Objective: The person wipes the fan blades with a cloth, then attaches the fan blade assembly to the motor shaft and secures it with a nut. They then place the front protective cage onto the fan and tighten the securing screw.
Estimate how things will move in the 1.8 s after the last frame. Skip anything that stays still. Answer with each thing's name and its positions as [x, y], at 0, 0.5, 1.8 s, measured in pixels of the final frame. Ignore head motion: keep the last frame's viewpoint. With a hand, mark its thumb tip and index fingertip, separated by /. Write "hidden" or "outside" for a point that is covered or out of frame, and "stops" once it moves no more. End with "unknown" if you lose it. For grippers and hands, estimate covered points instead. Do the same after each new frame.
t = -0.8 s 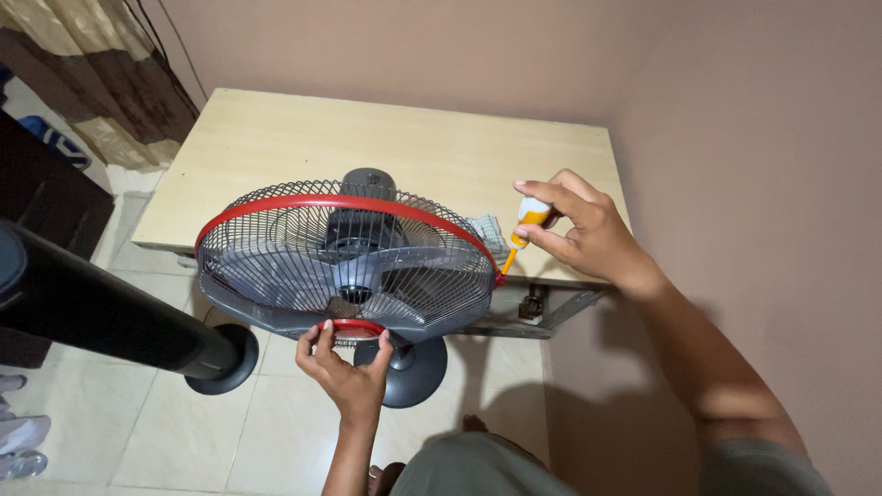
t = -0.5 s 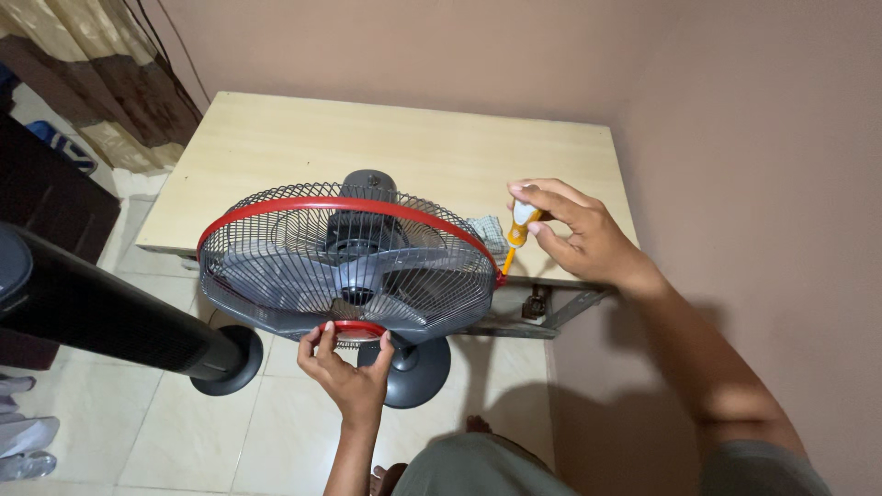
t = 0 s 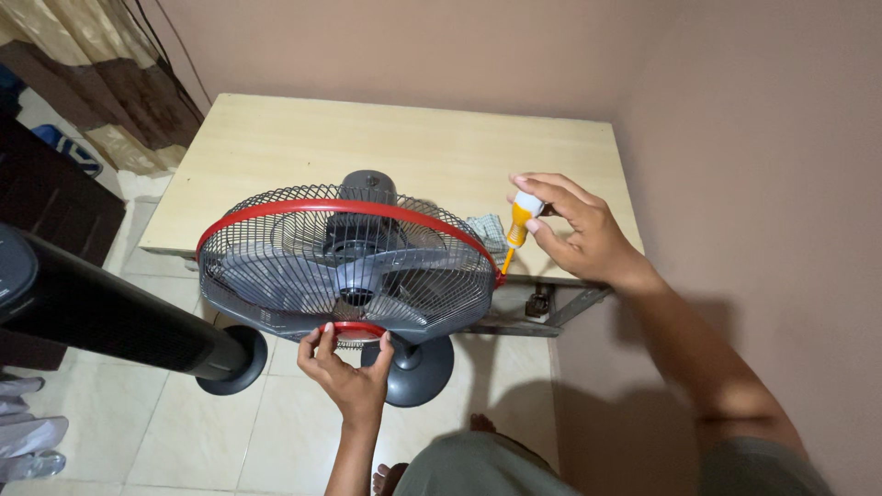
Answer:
right hand: [525, 223]/[517, 185] [529, 222]/[525, 186] [518, 246]/[530, 210]

